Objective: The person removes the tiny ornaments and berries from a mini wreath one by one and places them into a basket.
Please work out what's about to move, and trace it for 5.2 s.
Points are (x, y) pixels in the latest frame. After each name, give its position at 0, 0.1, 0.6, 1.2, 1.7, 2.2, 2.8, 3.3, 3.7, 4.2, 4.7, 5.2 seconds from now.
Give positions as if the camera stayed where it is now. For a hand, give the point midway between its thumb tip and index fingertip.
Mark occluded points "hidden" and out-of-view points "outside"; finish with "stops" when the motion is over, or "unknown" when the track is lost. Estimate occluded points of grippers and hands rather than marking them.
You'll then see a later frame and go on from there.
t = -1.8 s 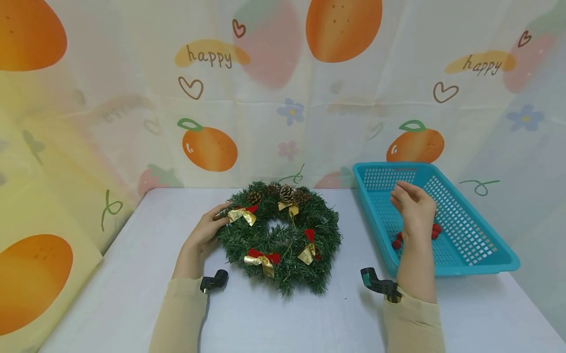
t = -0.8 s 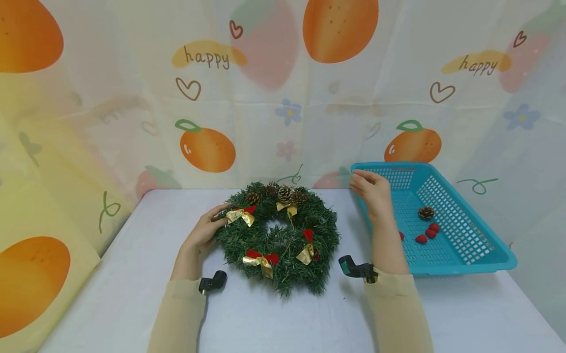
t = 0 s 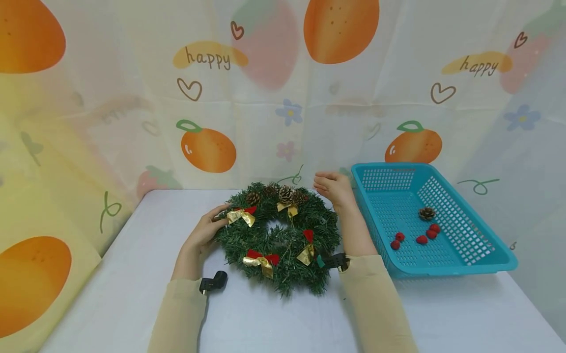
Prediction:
small white-tipped pine cone: (300, 197) (300, 197) (300, 197) (299, 196) (298, 196) (299, 195) (301, 190) (308, 179) (328, 169) (357, 158) (379, 159) (396, 170)

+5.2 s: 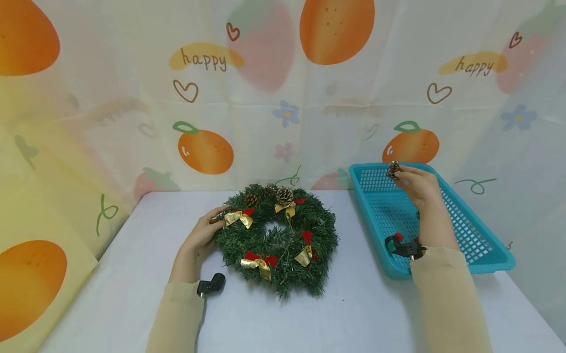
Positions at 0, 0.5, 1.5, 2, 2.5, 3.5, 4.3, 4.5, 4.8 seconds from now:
small white-tipped pine cone: (394, 171) (393, 175) (371, 203) stops
right hand: (390, 167) (387, 170) (379, 185) (380, 184) (378, 175) (357, 165) (323, 169) (314, 172) (302, 176)

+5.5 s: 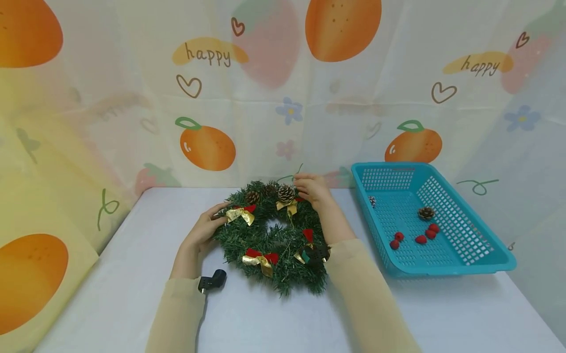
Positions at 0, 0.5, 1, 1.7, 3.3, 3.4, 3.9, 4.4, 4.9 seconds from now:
large white-tipped pine cone: (287, 194) (286, 194) (287, 193) (287, 194) hidden hidden (321, 163) (352, 158) (379, 165)
right hand: (288, 178) (282, 184) (281, 188) (282, 189) unknown

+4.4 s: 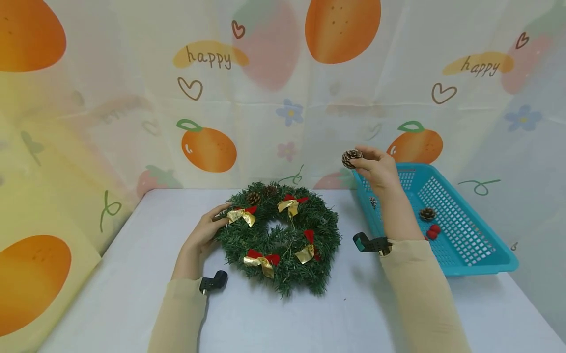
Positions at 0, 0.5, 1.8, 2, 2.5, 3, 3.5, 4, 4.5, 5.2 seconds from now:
large white-tipped pine cone: (352, 159) (379, 166) (396, 186) (397, 187) (387, 205) stops
right hand: (347, 154) (374, 160) (392, 179) (393, 180) (397, 182) (397, 182) (396, 179) (396, 172) (394, 162) (359, 156)

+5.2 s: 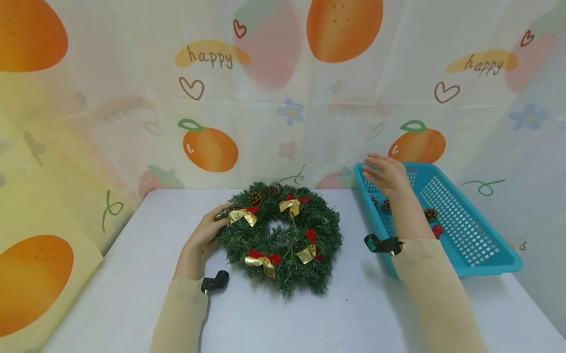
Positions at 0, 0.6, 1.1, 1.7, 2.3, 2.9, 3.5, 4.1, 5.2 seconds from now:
dark brown pine cone: (274, 191) (274, 191) (274, 191) (274, 191) (273, 190) (272, 190) (273, 184) (276, 173) (316, 161)
right hand: (361, 155) (321, 161) (291, 170) (277, 180) (269, 186) (270, 186) (274, 178) (277, 167) (319, 156)

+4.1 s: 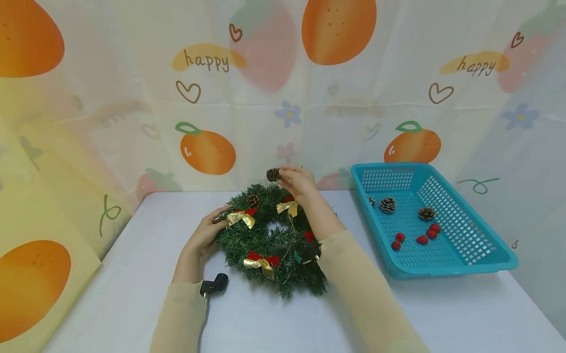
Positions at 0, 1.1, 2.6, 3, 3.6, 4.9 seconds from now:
dark brown pine cone: (273, 175) (314, 162) (400, 171) (400, 174) (401, 177) (393, 192)
right hand: (275, 169) (317, 157) (402, 167) unknown

